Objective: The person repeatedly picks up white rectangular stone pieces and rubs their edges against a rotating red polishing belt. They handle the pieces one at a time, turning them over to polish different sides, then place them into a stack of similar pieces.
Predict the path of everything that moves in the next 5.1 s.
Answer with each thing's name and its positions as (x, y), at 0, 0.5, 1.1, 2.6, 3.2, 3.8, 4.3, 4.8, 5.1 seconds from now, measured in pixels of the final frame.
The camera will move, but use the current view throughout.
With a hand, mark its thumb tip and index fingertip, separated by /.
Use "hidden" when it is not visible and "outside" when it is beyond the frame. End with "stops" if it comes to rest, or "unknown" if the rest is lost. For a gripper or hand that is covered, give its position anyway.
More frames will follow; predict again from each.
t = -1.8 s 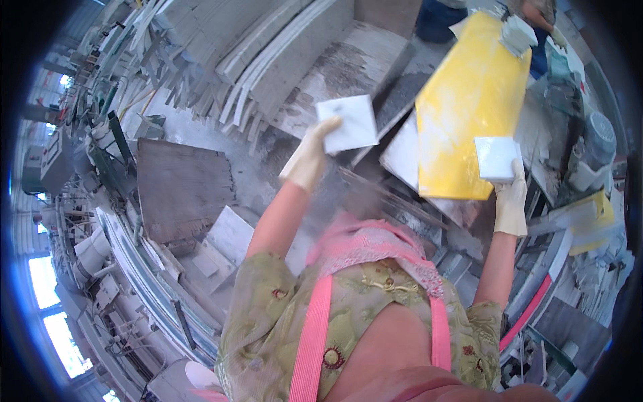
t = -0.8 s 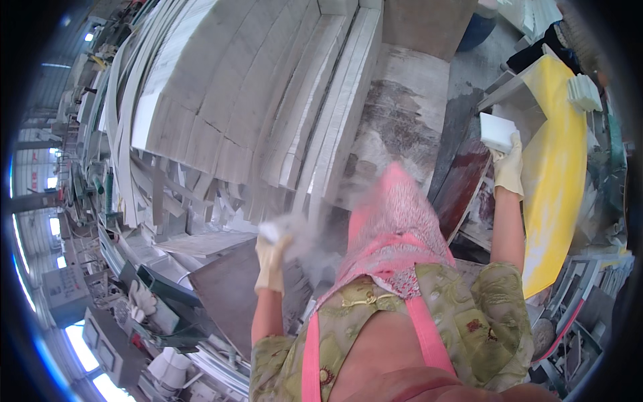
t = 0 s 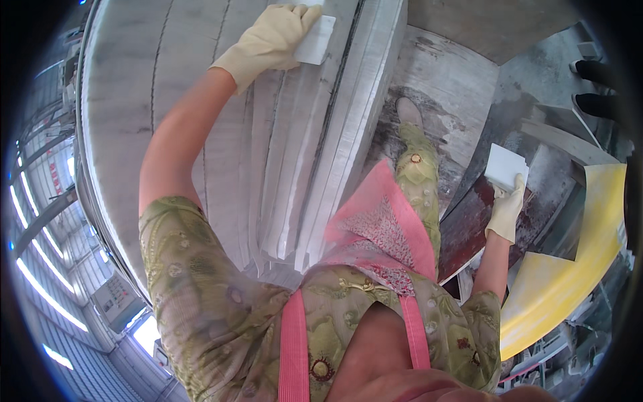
stack of white square stone tiles: (506, 168) (426, 41) (381, 3) outside outside outside outside outside outside
left hand: (299, 52)/(310, 15) (288, 56)/(302, 14) (287, 52)/(303, 16) (289, 42)/(309, 15) (290, 44)/(307, 20) (288, 41)/(307, 16) (288, 41)/(308, 13) (286, 44)/(306, 17) (284, 46)/(306, 17)
right hand: (521, 173)/(515, 167) (448, 39)/(437, 37) outside outside outside outside outside outside outside

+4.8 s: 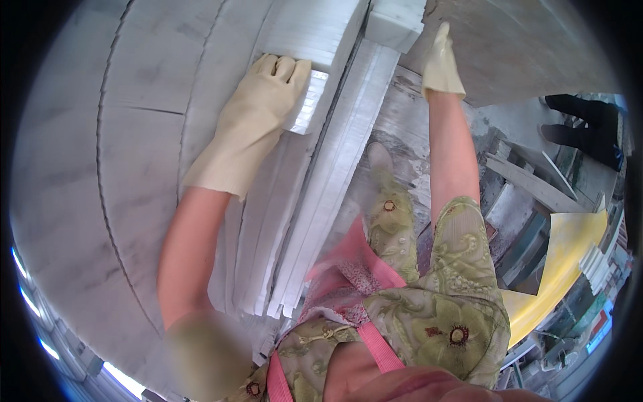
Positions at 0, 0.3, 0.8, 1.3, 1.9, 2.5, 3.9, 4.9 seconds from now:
stack of white square stone tiles: (306, 100) (305, 103) (309, 101) (313, 99) (311, 100) (312, 102) (286, 104) (286, 104)
stack of white square stone tiles: (392, 30) (383, 27) (377, 26) (381, 25) (387, 29) stops
left hand: (269, 99)/(299, 65) (266, 102)/(298, 64) (273, 92)/(301, 62) (273, 96)/(301, 64) (271, 95)/(303, 64) (286, 90)/(295, 80) (270, 140)/(262, 117) (227, 171)/(246, 148)
right hand: (422, 18)/(417, 13) (404, 18)/(409, 27) (379, 23)/(375, 0) (388, 32)/outside (461, 31)/(448, 33) outside/(429, 0) (314, 90)/(346, 43) (340, 93)/(359, 69)

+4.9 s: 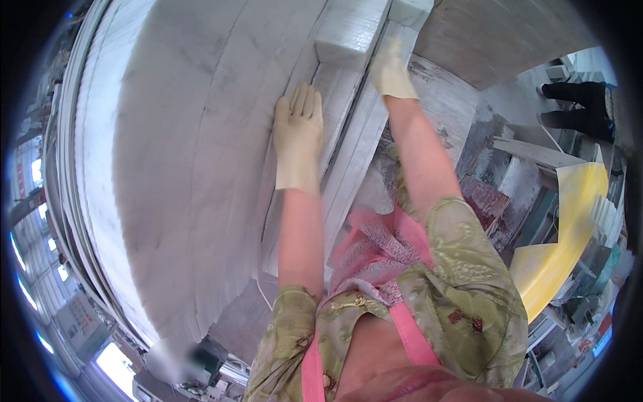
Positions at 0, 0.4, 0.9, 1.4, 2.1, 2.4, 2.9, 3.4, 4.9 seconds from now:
small bunch of white stone tiles: hidden hidden hidden hidden hidden hidden (505, 358) (511, 351) (490, 338)
left hand: (282, 100)/(299, 87) (310, 181)/(311, 169) (354, 261)/(358, 253) (436, 337)/(419, 340) (479, 340)/(499, 336) (493, 346)/(503, 343) (500, 346)/(503, 341) (500, 341)/(500, 337) (496, 344)/(497, 331)
right hand: (377, 52)/(389, 39) (425, 113)/(432, 94) (398, 305)/(395, 304) (413, 341)/(407, 339) (463, 361)/(459, 355) (478, 368)/(480, 368) (497, 359)/(509, 359) (503, 354)/(516, 352) (513, 350)/(518, 344)

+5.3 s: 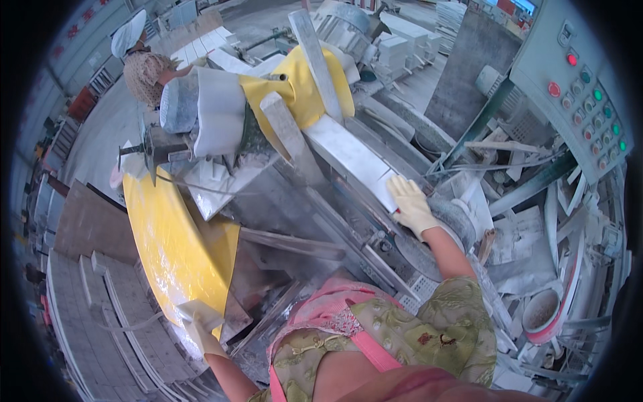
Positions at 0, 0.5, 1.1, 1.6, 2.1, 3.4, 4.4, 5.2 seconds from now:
small bunch of white stone tiles: (388, 191) (380, 176) (364, 167) (208, 288) (197, 310) hidden hidden hidden
left hand: (195, 310)/(185, 307) (194, 314)/(183, 311) (195, 312)/(191, 309) (196, 308)/(199, 307) (198, 299)/(190, 296) (191, 303)/(184, 308) stops
right hand: (397, 209)/(389, 182) (381, 189)/(372, 172) (365, 179)/(365, 162) (204, 279)/(207, 279) (210, 327)/(203, 299) (354, 196)/(364, 206) (348, 212)/(359, 218) (345, 211)/(362, 216)

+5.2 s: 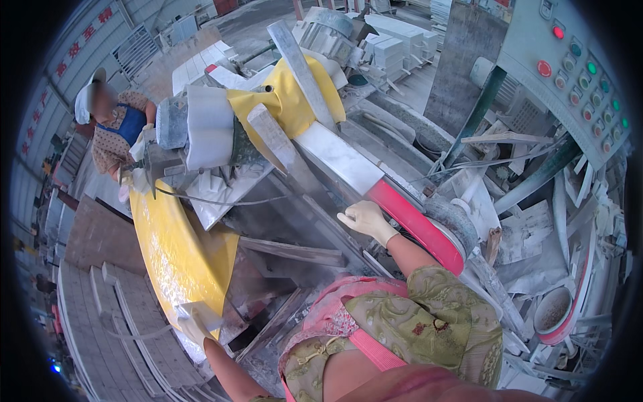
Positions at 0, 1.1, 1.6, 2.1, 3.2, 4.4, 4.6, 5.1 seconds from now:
small bunch of white stone tiles: (367, 178) (367, 178) (367, 178) (367, 178) (367, 178) (367, 178) (367, 178) (396, 201)
right hand: (338, 216)/(356, 221) (340, 216)/(352, 222) (340, 216)/(351, 222) (337, 216)/(354, 222) (336, 216)/(354, 221) (336, 217)/(353, 222) (339, 217)/(350, 222) (384, 202)/(388, 201)

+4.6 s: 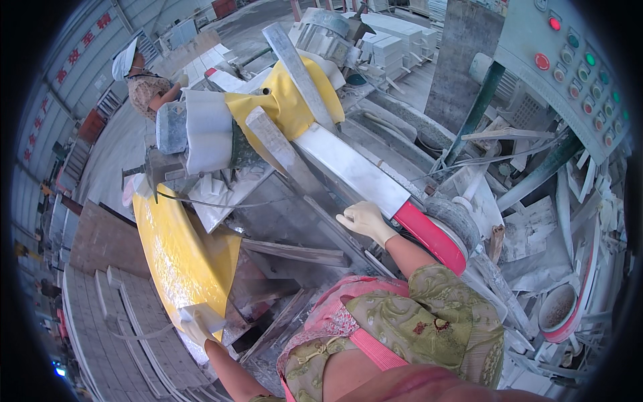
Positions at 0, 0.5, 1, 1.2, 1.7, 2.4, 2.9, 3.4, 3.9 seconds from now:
small bunch of white stone tiles: (392, 199) (392, 202) (391, 198) (387, 192) (368, 179) (261, 233) (209, 308) (203, 306) hidden
right hand: (339, 218)/(351, 222) (384, 202)/(388, 201) (392, 214)/(384, 189) (390, 202)/(385, 185) (374, 195)/(360, 176) (255, 233)/(257, 238) (214, 325)/(210, 304) (218, 311)/(216, 303) (235, 312)/(229, 299)

